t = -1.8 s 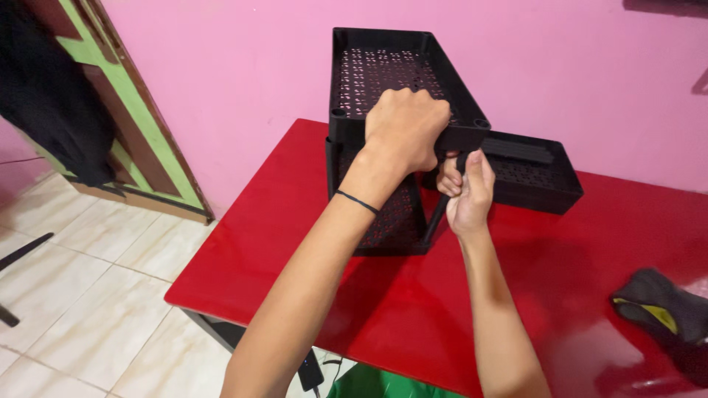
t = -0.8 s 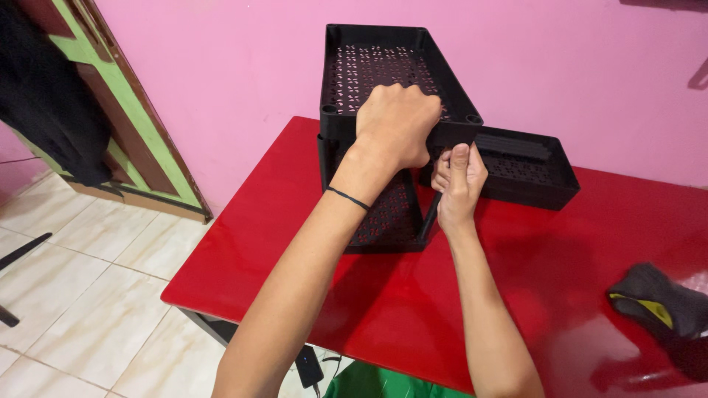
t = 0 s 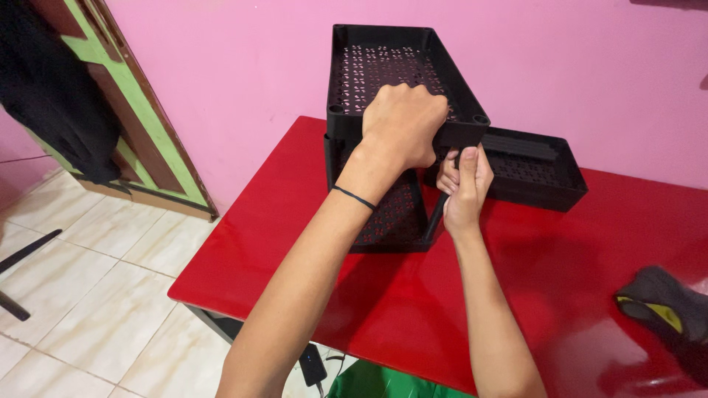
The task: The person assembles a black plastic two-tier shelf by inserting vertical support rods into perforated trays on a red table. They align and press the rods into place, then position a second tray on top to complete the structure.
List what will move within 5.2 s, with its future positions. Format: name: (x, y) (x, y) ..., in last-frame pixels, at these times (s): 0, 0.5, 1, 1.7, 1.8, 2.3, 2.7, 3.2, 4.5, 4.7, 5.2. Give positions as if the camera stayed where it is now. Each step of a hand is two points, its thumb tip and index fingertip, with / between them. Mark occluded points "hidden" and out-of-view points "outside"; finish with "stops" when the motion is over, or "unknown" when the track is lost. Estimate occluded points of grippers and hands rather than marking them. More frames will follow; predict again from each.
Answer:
black plastic two-tier shelf: (392, 133) (391, 134) (390, 132) (380, 132) (371, 131) (355, 135) stops
left hand: (416, 144)/(422, 129) (415, 144)/(420, 129) (413, 142)/(418, 127) (426, 143)/(422, 126) (410, 140)/(409, 123) (360, 139)/(364, 115) (364, 142)/(363, 118) (370, 140)/(363, 119) (372, 132)/(363, 112) stops
right hand: (476, 146)/(452, 156) (475, 146)/(452, 157) (472, 146)/(449, 160) (450, 152)/(431, 153) (433, 154)/(413, 157) (392, 151)/(368, 145) (390, 153)/(368, 163) (389, 152)/(367, 162) (388, 150)/(368, 172) stops

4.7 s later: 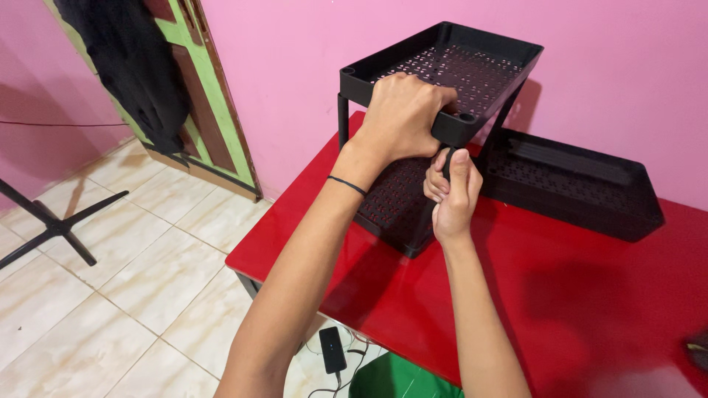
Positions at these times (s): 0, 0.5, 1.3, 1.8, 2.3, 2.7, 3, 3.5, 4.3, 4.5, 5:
black plastic two-tier shelf: (430, 133) (430, 133) (433, 132) (432, 130) (424, 131) (426, 132) (427, 138) (442, 150) (446, 149) (450, 150) (452, 148)
left hand: (447, 132)/(443, 112) (449, 133)/(443, 111) (444, 128)/(440, 112) (417, 125)/(431, 108) (324, 118)/(340, 48) (357, 176)/(356, 160) (344, 176)/(351, 168) (332, 167)/(347, 166) (332, 175)/(356, 188) (338, 181)/(329, 173) (525, 201)/(568, 157)
right hand: (465, 152)/(440, 170) (466, 153)/(440, 168) (508, 126)/(527, 62) (495, 114)/(511, 82) (507, 119)/(522, 80) (517, 133)/(535, 110) (516, 148)/(530, 125) (535, 190)/(543, 170) (562, 187)/(554, 175) (586, 169)/(572, 162) (591, 169)/(561, 171)

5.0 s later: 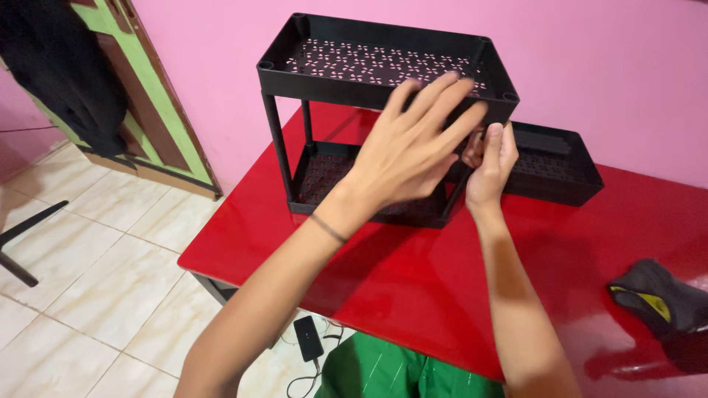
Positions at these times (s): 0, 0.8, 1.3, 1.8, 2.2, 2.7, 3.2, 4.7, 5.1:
left hand: (445, 158)/(472, 110) (443, 111)/(454, 101) (444, 109)/(452, 102) (445, 109)/(452, 101) (442, 111)/(450, 102) (445, 112)/(453, 100) (447, 112)/(454, 100) (467, 101)/(476, 93) (463, 108)/(473, 98)
right hand: (502, 122)/(479, 128) (500, 118)/(480, 129) (500, 118)/(480, 127) (502, 119)/(483, 118) (502, 119)/(481, 119) (502, 120)/(478, 121) (503, 120)/(479, 129) (500, 116)/(481, 113) (496, 119)/(476, 129)

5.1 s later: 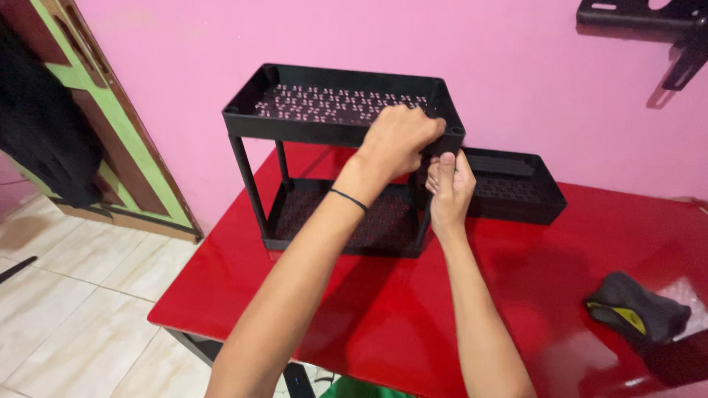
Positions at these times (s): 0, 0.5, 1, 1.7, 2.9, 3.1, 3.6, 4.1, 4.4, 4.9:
black plastic two-tier shelf: (344, 153) (345, 151) (344, 151) (344, 151) (342, 149) (342, 149) (341, 149) (337, 157) (332, 157) (330, 158)
left hand: (420, 145)/(428, 136) (419, 142)/(430, 129) (422, 142)/(426, 131) (419, 139)/(426, 128) (410, 137)/(425, 125) (410, 137)/(425, 125) (411, 136)/(424, 126) (412, 153)/(420, 134) (401, 155)/(412, 137) (408, 156)/(407, 141)
right hand: (450, 154)/(434, 163) (450, 151)/(434, 163) (455, 149)/(433, 158) (454, 149)/(432, 161) (453, 150)/(433, 165) (452, 150)/(432, 165) (452, 152)/(433, 166) (437, 163)/(419, 173) (431, 167)/(411, 176) (459, 169)/(429, 168)

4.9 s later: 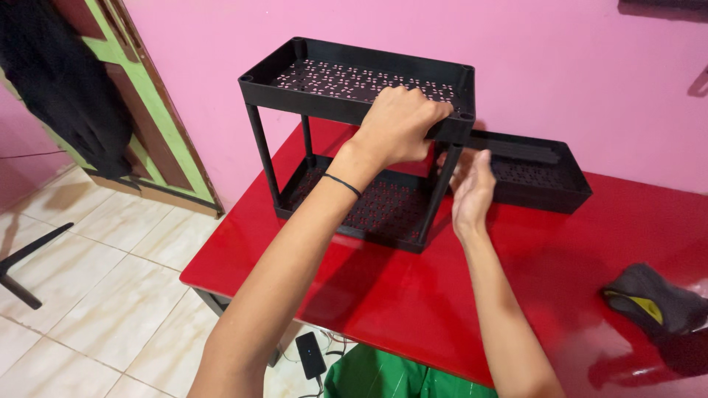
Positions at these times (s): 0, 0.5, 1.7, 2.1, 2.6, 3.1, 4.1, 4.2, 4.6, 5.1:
black plastic two-tier shelf: (358, 136) (357, 135) (359, 138) (363, 138) (382, 145) (396, 151) (388, 160) stops
left hand: (438, 137)/(437, 120) (439, 134)/(439, 118) (426, 143)/(429, 126) (421, 143)/(427, 127) (376, 146)/(396, 110) (369, 118)/(392, 79) (400, 162)/(411, 153) stops
right hand: (489, 153)/(457, 150) (451, 193)/(408, 211) (444, 145)/(442, 135) (450, 157)/(449, 139) (449, 181)/(453, 166) (439, 217)/(446, 207) (466, 170)/(442, 174) stops

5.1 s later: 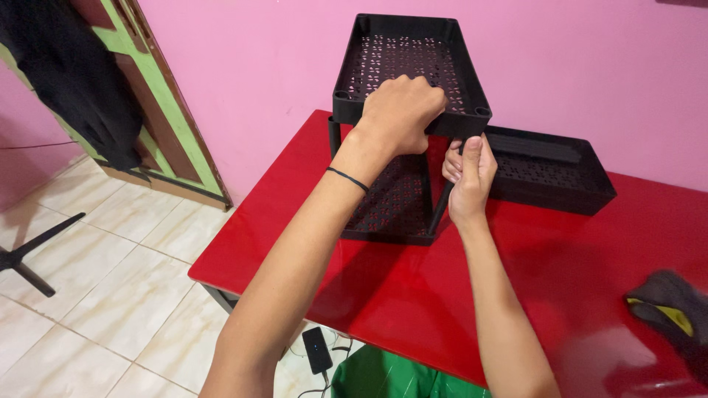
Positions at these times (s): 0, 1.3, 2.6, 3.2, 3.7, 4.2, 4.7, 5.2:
left hand: (414, 131)/(425, 120) (410, 132)/(420, 116) (412, 130)/(419, 112) (430, 135)/(430, 114) (429, 134)/(430, 114) stops
right hand: (481, 136)/(455, 147) (471, 138)/(451, 148) (455, 137)/(447, 130) (449, 133)/(444, 126) (448, 133)/(443, 123) (446, 132)/(443, 125) (444, 131)/(438, 134) (461, 132)/(441, 127)

